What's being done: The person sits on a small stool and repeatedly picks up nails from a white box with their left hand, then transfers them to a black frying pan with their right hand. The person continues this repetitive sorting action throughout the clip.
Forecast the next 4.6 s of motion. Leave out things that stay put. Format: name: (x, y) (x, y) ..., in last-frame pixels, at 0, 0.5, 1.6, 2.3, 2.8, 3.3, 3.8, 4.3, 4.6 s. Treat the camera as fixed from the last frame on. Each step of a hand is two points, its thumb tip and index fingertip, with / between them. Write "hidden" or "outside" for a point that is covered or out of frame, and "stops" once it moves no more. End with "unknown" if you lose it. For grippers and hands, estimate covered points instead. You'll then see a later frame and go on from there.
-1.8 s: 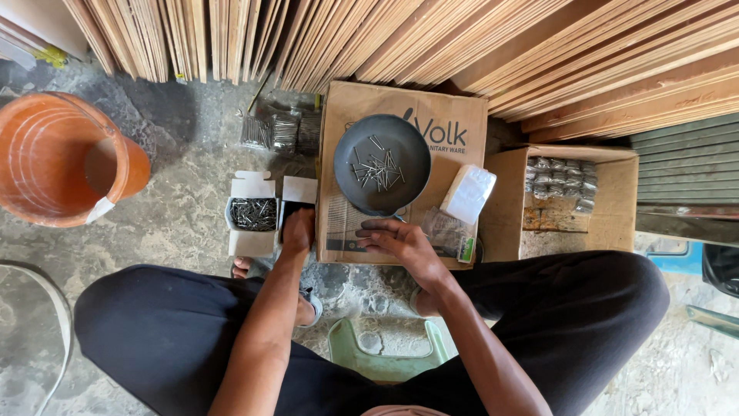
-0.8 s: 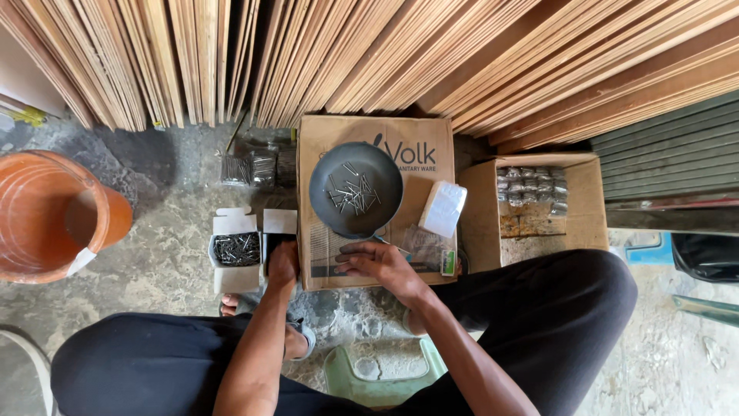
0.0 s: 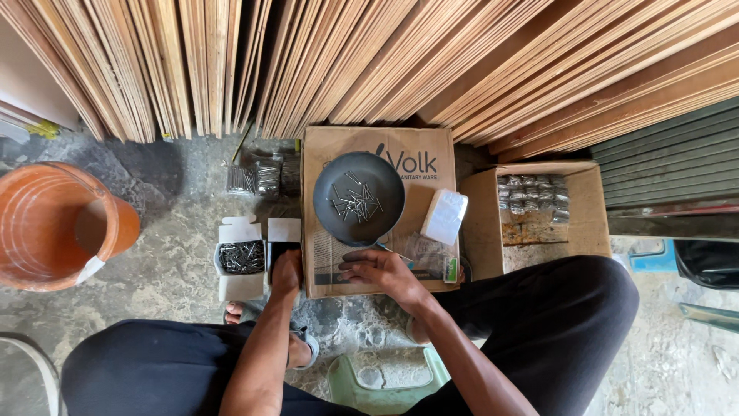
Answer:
left hand: (305, 260)/(307, 268) (292, 260)/(294, 266) (288, 255)/(291, 251) (290, 261)/(293, 260) (289, 267)/(294, 264) (288, 253)/(284, 247) (362, 242)/(357, 233) (291, 271)/(290, 250) (287, 269)/(284, 248)
right hand: (353, 269)/(344, 257) (351, 270)/(341, 259) (358, 251)/(358, 237) (352, 265)/(346, 252) (354, 265)/(347, 253) (353, 268)/(346, 256) (381, 232)/(373, 228) (350, 275)/(342, 262) (349, 278)/(340, 267)

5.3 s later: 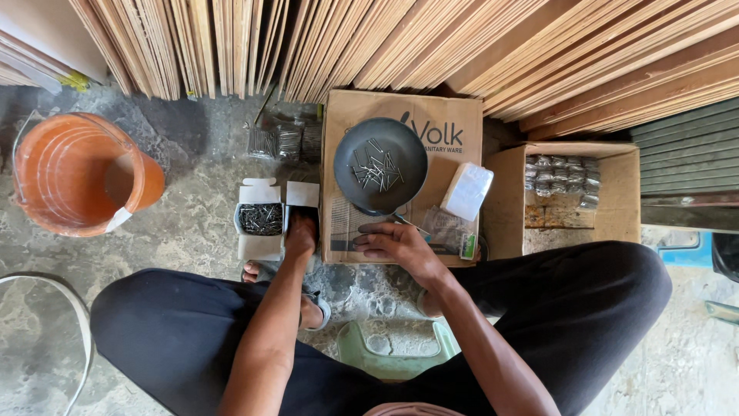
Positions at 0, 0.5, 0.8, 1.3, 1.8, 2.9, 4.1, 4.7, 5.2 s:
left hand: (304, 230)/(302, 219) (304, 231)/(307, 225) (307, 231)/(305, 217) (309, 230)/(306, 222) (358, 240)/(363, 233) (313, 224)/(319, 217) (305, 219)/(300, 205) (393, 235)/(390, 221) (308, 217)/(310, 216)
right hand: (368, 239)/(359, 227) (367, 236)/(357, 227) (366, 235)/(357, 224) (362, 237)/(354, 227) (367, 219)/(360, 219) (356, 243)/(350, 231) (352, 250)/(345, 240) (394, 214)/(388, 222) (380, 233)/(375, 225)

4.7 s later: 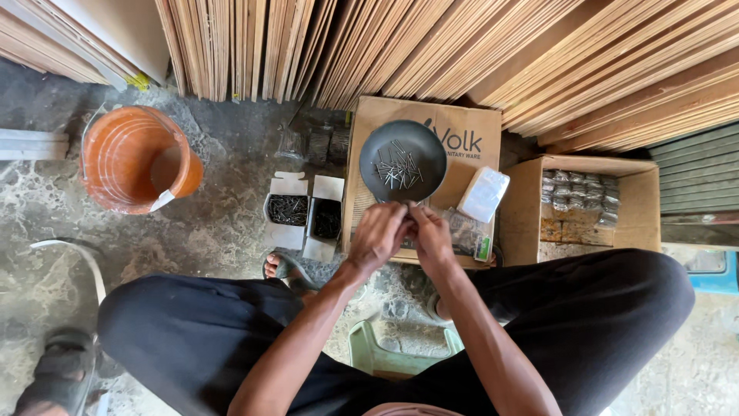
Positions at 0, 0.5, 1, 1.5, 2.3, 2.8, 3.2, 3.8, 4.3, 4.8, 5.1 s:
small bunch of nails: hidden hidden hidden hidden hidden hidden hidden hidden (407, 201) (399, 188) hidden
left hand: (412, 222)/(410, 208) (332, 211)/(334, 211) (329, 230)/(332, 216) (329, 229)/(334, 234) (332, 228)/(334, 228) (333, 220)/(335, 224) (334, 219)/(332, 213) (336, 196)/(334, 180) (405, 220)/(411, 203) (328, 216)/(333, 208) (329, 226)/(334, 223)
right hand: (413, 205)/(407, 213) (399, 218)/(395, 211) (383, 231)/(378, 220) (381, 227)/(375, 217) (382, 228)/(375, 219) (381, 230)/(375, 221) (379, 235)/(372, 224) (378, 228)/(375, 219) (415, 203)/(408, 200) (398, 211)/(410, 183) (390, 222)/(387, 199)

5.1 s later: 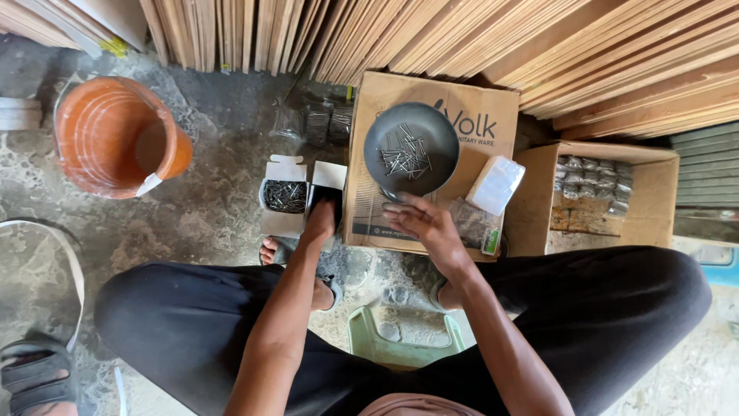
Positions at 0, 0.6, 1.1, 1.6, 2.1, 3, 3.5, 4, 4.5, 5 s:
left hand: (330, 211)/(335, 207) (337, 206)/(343, 209) (332, 210)/(332, 198) (344, 190)/(345, 181) (412, 209)/(421, 202) (330, 215)/(331, 204) (332, 213)/(335, 206) (329, 210)/(334, 213) (333, 210)/(328, 202) (379, 198)/(377, 196)
right hand: (400, 220)/(398, 193) (398, 225)/(392, 201) (401, 226)/(392, 205) (391, 223)/(386, 208) (422, 190)/(407, 198) (407, 211)/(403, 195) (396, 222)/(388, 209) (395, 220)/(386, 208) (394, 227)/(385, 214) (402, 208)/(390, 201)

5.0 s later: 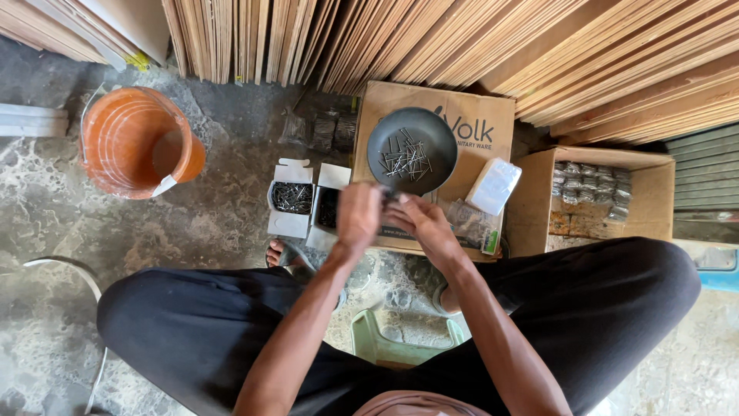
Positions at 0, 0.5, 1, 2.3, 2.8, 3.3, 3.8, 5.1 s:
small bunch of nails: (387, 193) (418, 178) hidden hidden hidden hidden hidden hidden
left hand: (380, 196)/(378, 194) (346, 198)/(347, 197) (335, 218)/(338, 212) (339, 216)/(338, 205) (382, 231)/(385, 228) (327, 221)/(334, 208) (338, 219)/(341, 220) (339, 219)/(342, 229)
right hand: (400, 201)/(389, 197) (418, 187)/(418, 181) (399, 210)/(398, 198) (394, 222)/(389, 211) (387, 212)/(378, 212) (397, 203)/(396, 191) (388, 211)/(384, 201) (389, 214)/(384, 203)

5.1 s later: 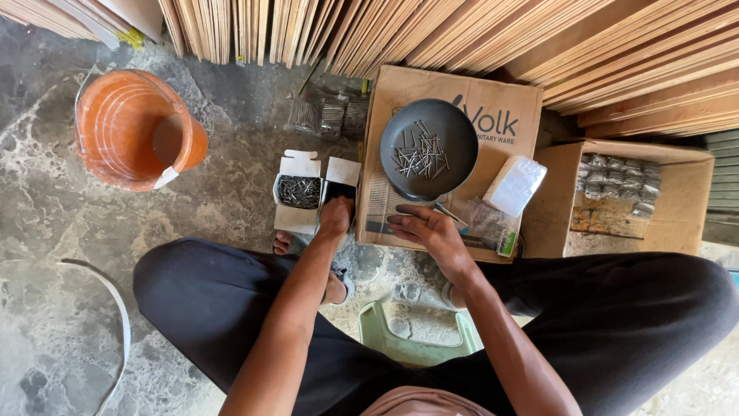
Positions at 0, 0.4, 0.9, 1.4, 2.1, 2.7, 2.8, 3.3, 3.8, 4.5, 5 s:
small bunch of nails: hidden hidden (419, 205) (431, 186) hidden hidden hidden hidden hidden hidden hidden
small bunch of nails: hidden hidden hidden hidden hidden hidden hidden (397, 197) (420, 212) hidden hidden
left hand: (347, 211)/(351, 221) (343, 213)/(343, 209) (418, 224)/(419, 217) (358, 189)/(360, 188) (343, 208)/(347, 211) (347, 209)/(347, 216) (346, 209)/(347, 212) (390, 203)/(399, 191) (415, 230)/(420, 220) (342, 216)/(343, 210) (340, 212)/(346, 215)
right hand: (403, 221)/(398, 207) (402, 222)/(397, 208) (424, 197)/(406, 201) (435, 196)/(440, 182) (408, 221)/(406, 205) (406, 216)/(402, 205) (405, 223)/(402, 209) (415, 204)/(397, 210) (426, 202)/(422, 206) (416, 216)/(417, 197) (410, 227)/(405, 211)

